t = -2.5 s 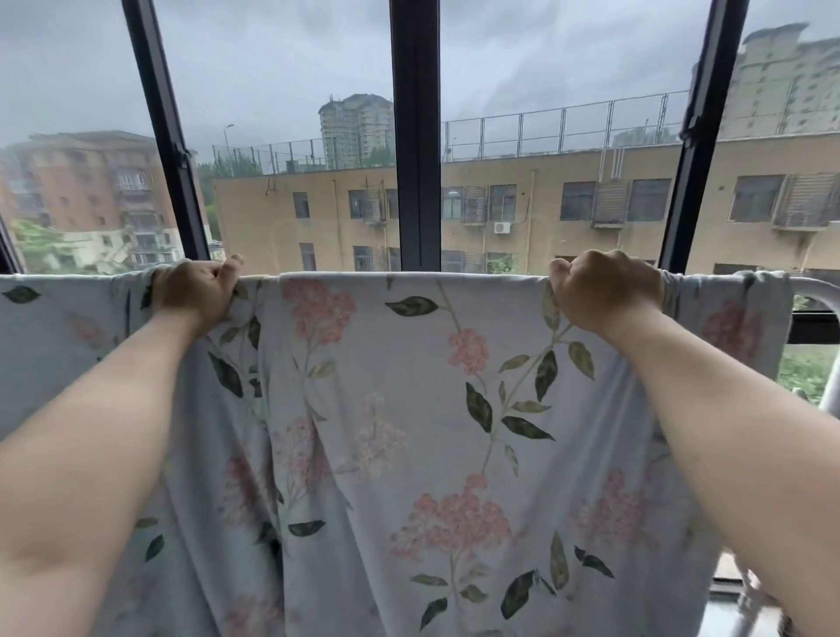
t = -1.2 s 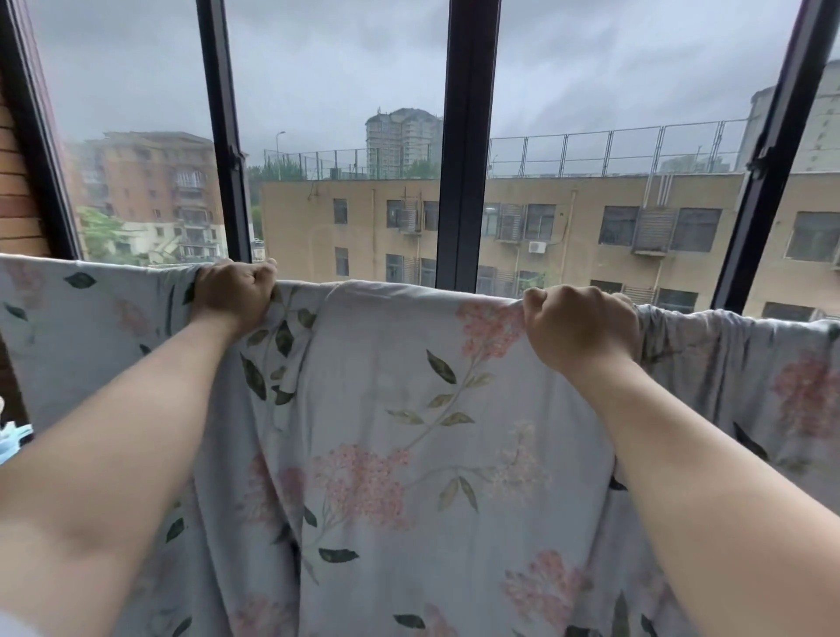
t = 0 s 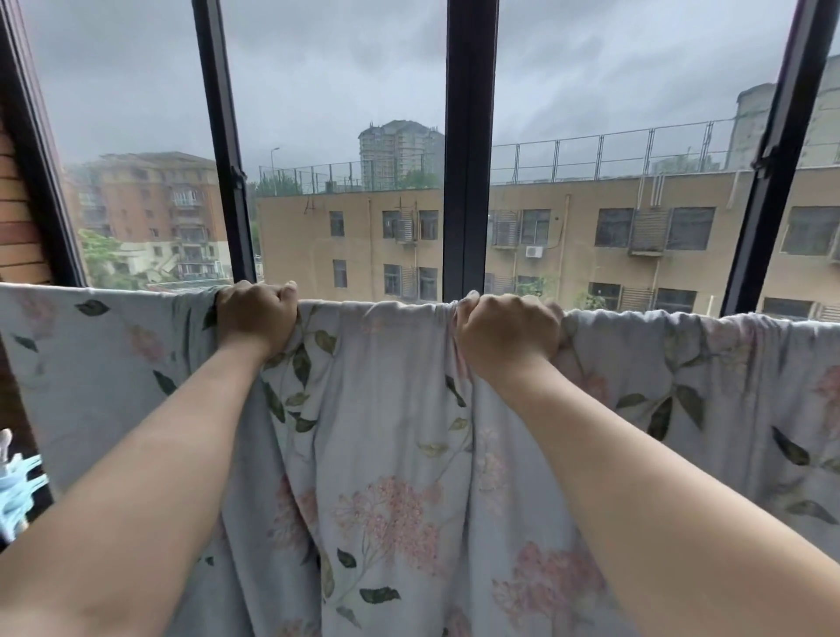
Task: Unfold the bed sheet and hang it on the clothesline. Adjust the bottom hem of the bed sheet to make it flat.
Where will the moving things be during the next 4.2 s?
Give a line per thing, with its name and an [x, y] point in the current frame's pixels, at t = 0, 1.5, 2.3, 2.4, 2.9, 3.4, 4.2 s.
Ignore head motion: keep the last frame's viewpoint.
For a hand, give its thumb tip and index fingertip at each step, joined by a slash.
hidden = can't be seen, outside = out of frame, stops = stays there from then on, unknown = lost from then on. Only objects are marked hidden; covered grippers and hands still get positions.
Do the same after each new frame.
floral bed sheet: [453, 479] [438, 476] [587, 544] [606, 548] [660, 536] [684, 540] [703, 502]
left hand: [289, 282]/[284, 307] [521, 282]/[517, 282] [751, 317]/[728, 328] outside/[790, 332] outside/[798, 339] outside/[765, 346] outside
right hand: [473, 289]/[489, 325] [746, 296]/[755, 328] outside outside outside outside outside

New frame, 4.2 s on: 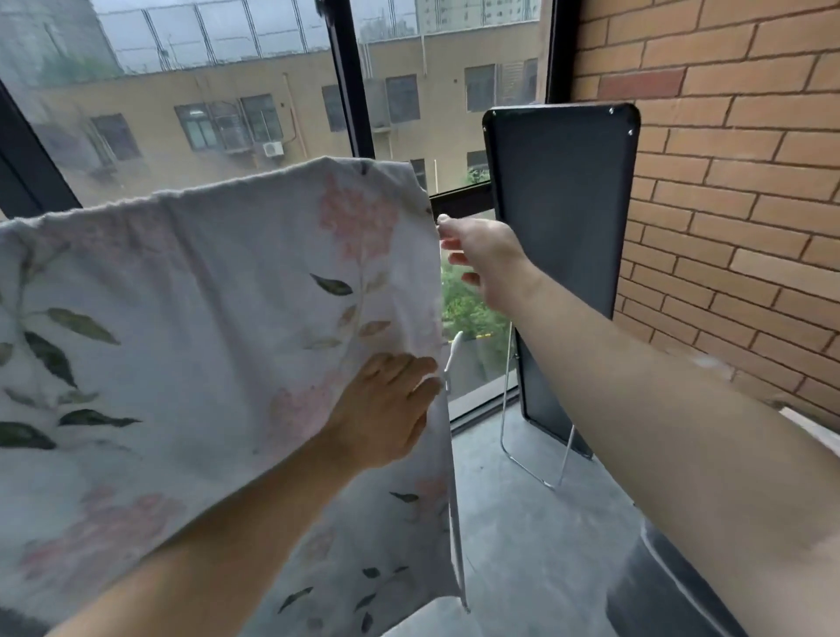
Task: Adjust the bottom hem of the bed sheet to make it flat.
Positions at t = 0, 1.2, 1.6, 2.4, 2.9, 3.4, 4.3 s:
floral bed sheet: [217, 381] [290, 395] [281, 398] [300, 456] [300, 539] [281, 551] outside
left hand: [420, 406]/[430, 385] [452, 407]/[442, 444] [452, 403]/[439, 450] [452, 455]/[445, 467] [449, 475]/[460, 475] [407, 442]/[408, 447] [180, 574]/[184, 580]
right hand: [439, 220]/[433, 240] [435, 410]/[425, 416] [437, 415]/[420, 430] [400, 413]/[393, 416] [415, 442]/[399, 462] [352, 410]/[347, 429] [127, 509]/[119, 534]

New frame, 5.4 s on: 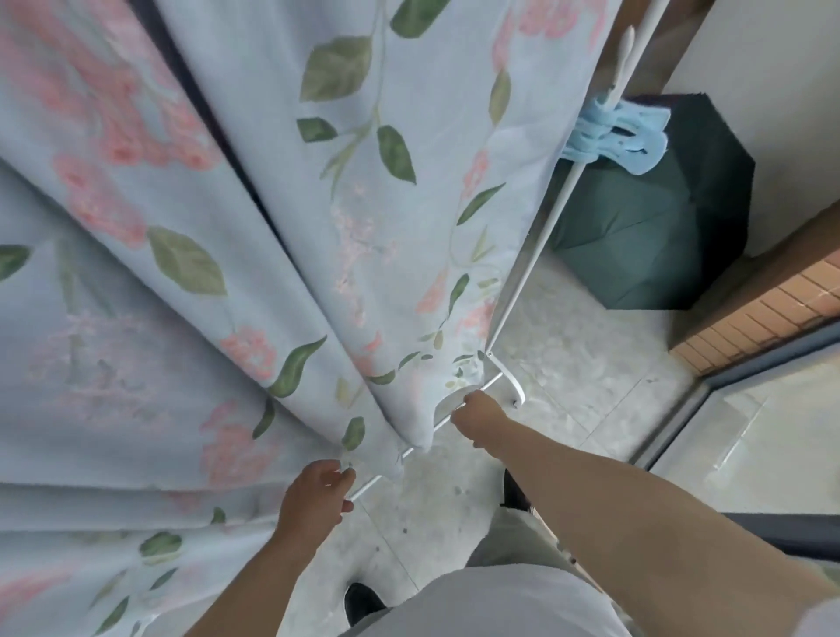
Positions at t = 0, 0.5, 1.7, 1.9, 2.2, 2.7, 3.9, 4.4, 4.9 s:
floral bed sheet: [249, 276] [316, 139] [321, 88] [378, 56] [370, 103] [321, 217] [104, 364] [116, 396] [191, 414]
left hand: [350, 471]/[345, 468] [423, 361]/[396, 370] [415, 269]/[417, 305] [407, 281]/[411, 313] [399, 315]/[396, 348] [387, 405]/[317, 433] [198, 607]/[192, 608] [217, 522]/[174, 552] [215, 483]/[186, 499]
right hand: [463, 415]/[462, 409] [602, 51]/[608, 7] unknown

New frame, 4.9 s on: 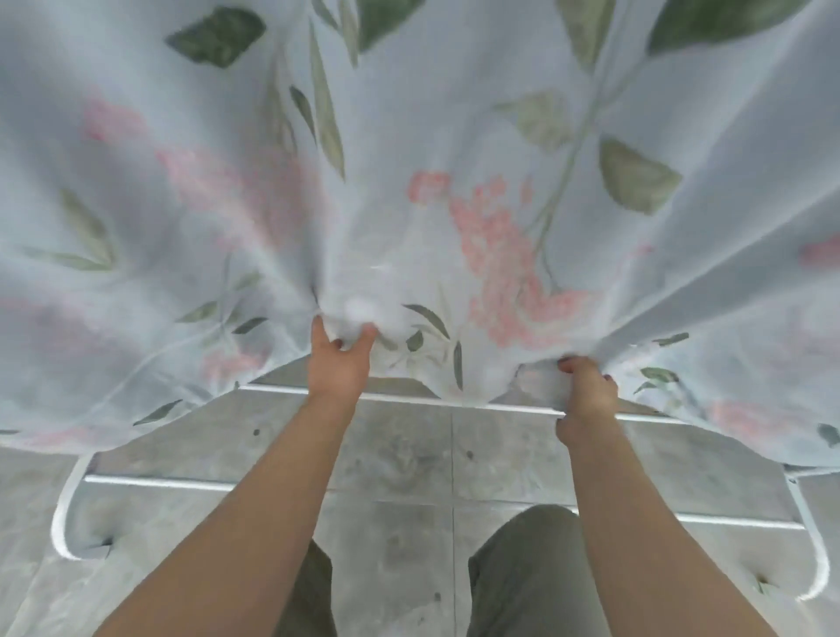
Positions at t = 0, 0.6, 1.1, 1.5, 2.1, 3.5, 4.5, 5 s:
floral bed sheet: [420, 204] [453, 238] [470, 249] [498, 260] [529, 271] [695, 285] [711, 262] [702, 259]
left hand: [373, 323]/[319, 316] [369, 351]/[387, 351] [341, 355]/[350, 346] [344, 360]/[355, 350] [340, 357]/[357, 352] [607, 368]/[613, 375] [585, 343]/[588, 330] [560, 332]/[565, 319]
right hand: [563, 359]/[577, 362] [573, 393]/[563, 374] [583, 397]/[564, 383] [585, 417]/[595, 420] [676, 427]/[672, 412] [821, 457]/[790, 431] [795, 420]/[793, 396] [777, 446]/[770, 433]

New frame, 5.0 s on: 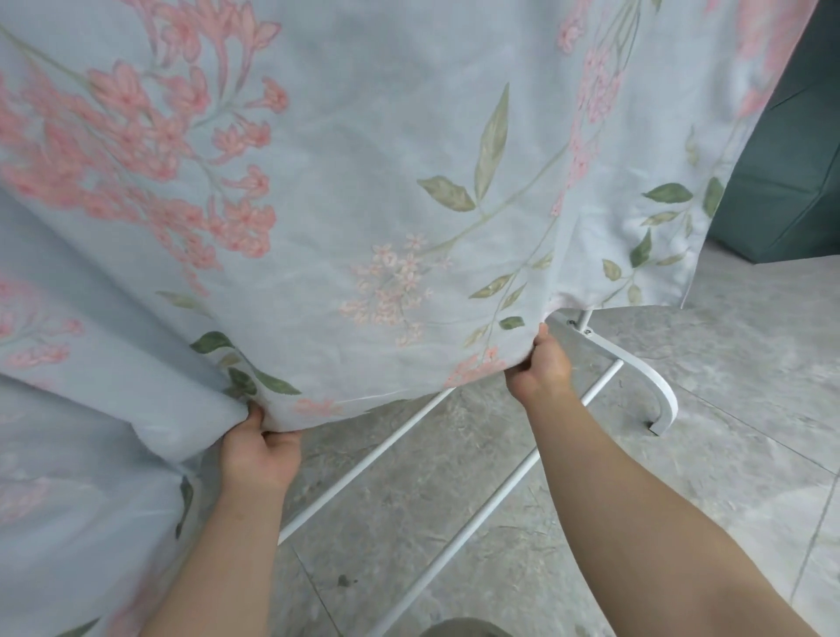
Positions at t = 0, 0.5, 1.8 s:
floral bed sheet: [315, 223] [324, 222] [222, 266]
left hand: [260, 395]/[263, 375] [306, 418]/[310, 396] [283, 460]/[293, 448]
right hand: [528, 323]/[519, 316] [586, 277]/[544, 290] [520, 384]/[480, 381]

